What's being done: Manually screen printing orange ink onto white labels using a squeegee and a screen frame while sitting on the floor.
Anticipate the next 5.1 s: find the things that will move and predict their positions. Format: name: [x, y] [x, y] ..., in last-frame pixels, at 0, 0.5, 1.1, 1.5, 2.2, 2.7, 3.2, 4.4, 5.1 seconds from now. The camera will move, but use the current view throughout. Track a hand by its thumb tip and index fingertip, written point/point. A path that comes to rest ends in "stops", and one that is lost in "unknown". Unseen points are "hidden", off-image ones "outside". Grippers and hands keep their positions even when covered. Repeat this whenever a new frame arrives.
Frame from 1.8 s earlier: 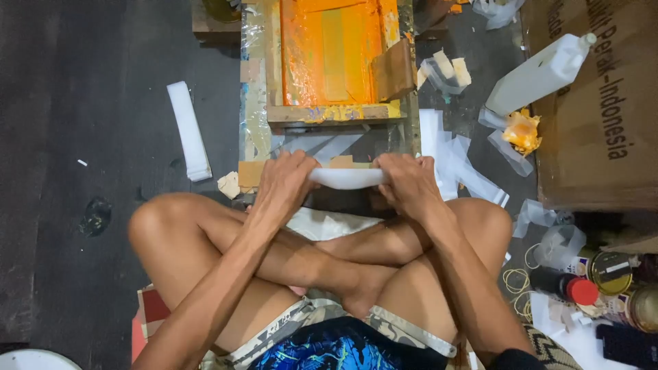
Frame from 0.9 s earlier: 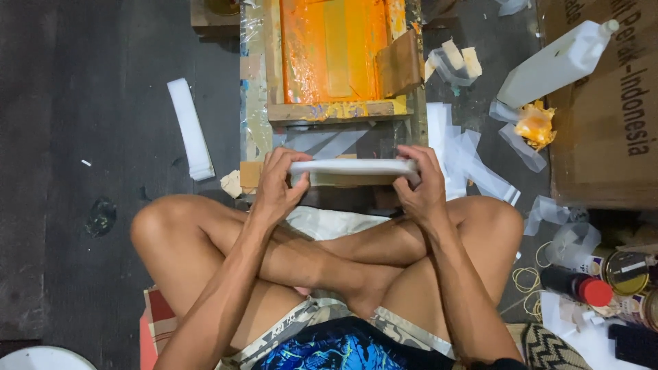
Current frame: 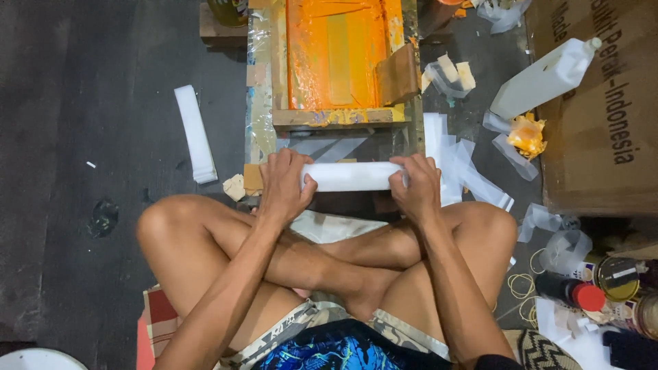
left hand: [309, 175]/[311, 164] [331, 193]/[333, 166] [328, 190]/[327, 169] [327, 183]/[331, 168] [309, 175]/[310, 163] [301, 175]/[302, 158] [328, 194]/[333, 160] [315, 191]/[326, 166] [313, 187]/[320, 171]
right hand: [396, 173]/[391, 162] [368, 190]/[365, 160] [374, 190]/[373, 167] [380, 182]/[380, 172] [392, 177]/[383, 166] [402, 176]/[397, 157] [366, 188]/[360, 157] [376, 188]/[368, 164] [381, 187]/[372, 172]

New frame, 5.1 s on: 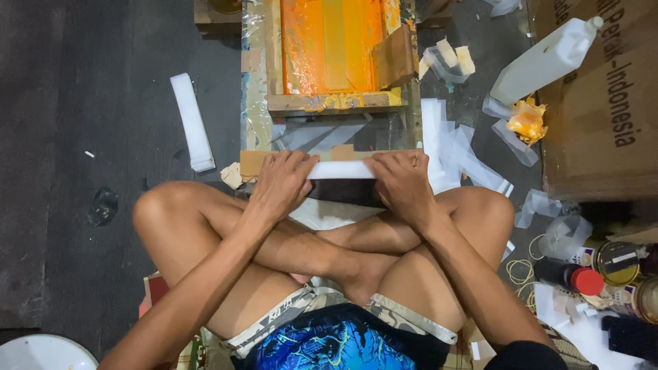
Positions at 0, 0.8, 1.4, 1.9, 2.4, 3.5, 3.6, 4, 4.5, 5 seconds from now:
stack of white label strips: [341, 170] [360, 158] [356, 166] [362, 156] [354, 158] [347, 166] [348, 165] [349, 165] [349, 165] [356, 166]
left hand: [309, 179]/[316, 163] [314, 179]/[326, 174] [317, 185]/[338, 170] [329, 176]/[327, 145] [329, 179]/[324, 143] [296, 185]/[294, 150] [297, 184]/[296, 151] [296, 183]/[298, 152] [296, 184]/[296, 152] [317, 183]/[319, 160]
right hand: [377, 179]/[368, 163] [396, 158]/[403, 152] [405, 140]/[399, 146] [400, 155]/[403, 128] [394, 158]/[391, 140] [389, 178]/[395, 147] [390, 177]/[398, 147] [402, 164]/[411, 146] [412, 160]/[414, 144] [395, 175]/[387, 145]

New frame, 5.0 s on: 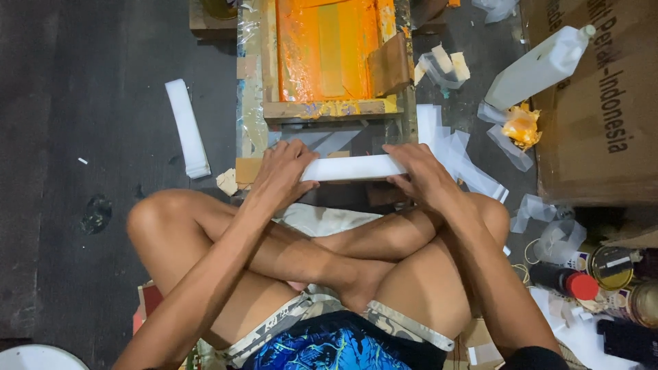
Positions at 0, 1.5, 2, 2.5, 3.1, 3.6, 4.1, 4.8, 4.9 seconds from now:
stack of white label strips: [353, 168] [337, 175] stops
wooden squeegee: [389, 66] [364, 44] [316, 20] [322, 89] [314, 12] [317, 88] [315, 28] [316, 90] [315, 87]
left hand: [314, 185]/[316, 162] [284, 58]/[263, 58] [267, 48]/[258, 46] [262, 51]/[253, 47] [264, 49]/[258, 46] [261, 51]/[252, 47] [265, 51]/[257, 48] [259, 52]/[251, 49] [259, 52]/[251, 49]
right hand: [392, 177]/[384, 147] [364, 56]/[375, 49] [325, 27]/[313, 19] [331, 93]/[320, 91] [318, 12]/[311, 14] [328, 88]/[324, 95] [327, 30]/[319, 30] [329, 90]/[320, 90] [322, 93]/[318, 96]

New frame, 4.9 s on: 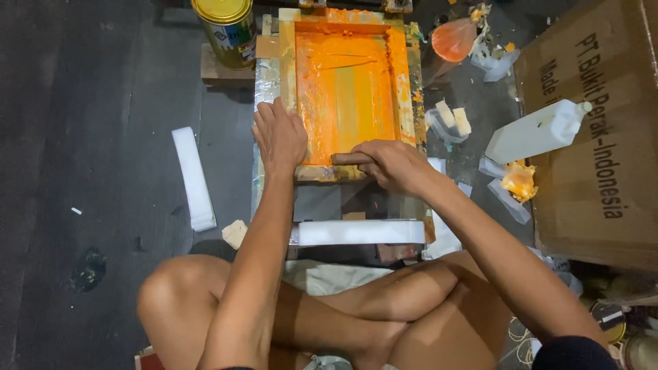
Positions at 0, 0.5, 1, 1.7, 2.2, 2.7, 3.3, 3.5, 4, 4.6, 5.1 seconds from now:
wooden squeegee: [357, 159] [363, 63] [348, 134] [356, 81] [346, 116] [355, 159] [347, 89] [341, 145] [346, 134] [334, 112] [353, 165]
right hand: [362, 165]/[359, 168] [367, 88]/[359, 86] [362, 143]/[353, 143] [367, 104]/[357, 101] [357, 136]/[352, 135] [365, 166]/[357, 166] [352, 111]/[345, 107] [358, 144]/[360, 148] [355, 147]/[353, 148] [347, 121]/[346, 130] [363, 161]/[360, 166]

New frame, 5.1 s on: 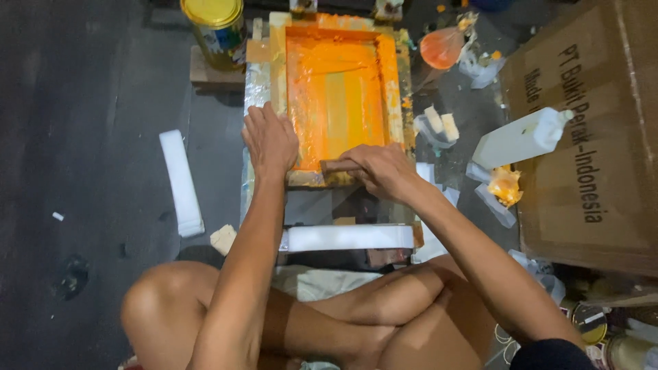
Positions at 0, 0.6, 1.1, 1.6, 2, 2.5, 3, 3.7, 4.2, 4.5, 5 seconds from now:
wooden squeegee: [344, 166] [395, 130] [407, 128] stops
wooden screen frame with orange ink: [335, 99] [335, 99] [347, 108] [358, 64] [362, 61] [354, 71] [332, 100] [350, 91] stops
translucent white label strip: hidden hidden hidden [354, 158] [347, 166] [357, 216] [386, 198] [156, 140] [182, 172] [182, 172] [178, 175]
left hand: [284, 115]/[271, 106] [286, 114]/[273, 105] [301, 194]/[283, 162] [300, 126]/[275, 95] [303, 123]/[276, 96] [305, 148]/[278, 127] [284, 197]/[269, 181] [167, 156]/[172, 159] [174, 183]/[176, 187] [181, 183]/[179, 187] [174, 172]/[160, 172]
right hand: [356, 164]/[353, 169] [388, 144]/[411, 121] [413, 182]/[425, 165] [357, 221]/[354, 208] [355, 214]/[353, 189] [389, 222]/[386, 210] [412, 198]/[405, 182] [184, 192]/[199, 164] [201, 200]/[205, 194] [204, 203]/[207, 198] [204, 194]/[199, 187]

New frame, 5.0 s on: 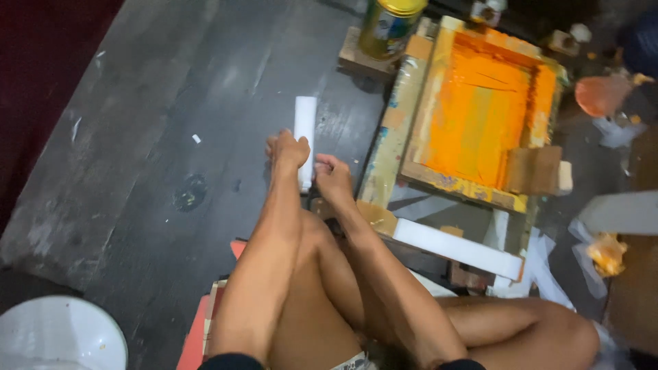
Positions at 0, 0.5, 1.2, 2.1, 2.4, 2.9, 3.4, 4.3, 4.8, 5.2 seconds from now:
stack of white label strips: [458, 249] [469, 272] [489, 280] [494, 294] stops
wooden screen frame with orange ink: [480, 114] [480, 114] [480, 114] [468, 124] [475, 121] [516, 93] stops
translucent white label strip: hidden hidden [501, 282] [496, 273] [499, 264] [491, 199] [502, 186] [490, 182] stops
left hand: [301, 138]/[285, 134] [434, 259]/[431, 242] [456, 258]/[452, 256] [423, 201]/[419, 176] [435, 200]/[432, 176] [492, 146]/[492, 115] [505, 137]/[499, 105] [500, 139]/[497, 108] [500, 137]/[496, 106] [495, 137]/[493, 107]
right hand: [320, 167]/[316, 159] [556, 289]/[557, 278] [542, 293]/[563, 284] [570, 321]/[554, 298] [564, 313]/[549, 291] [503, 269]/[494, 247] [475, 249]/[475, 222] [471, 246]/[470, 221] stops

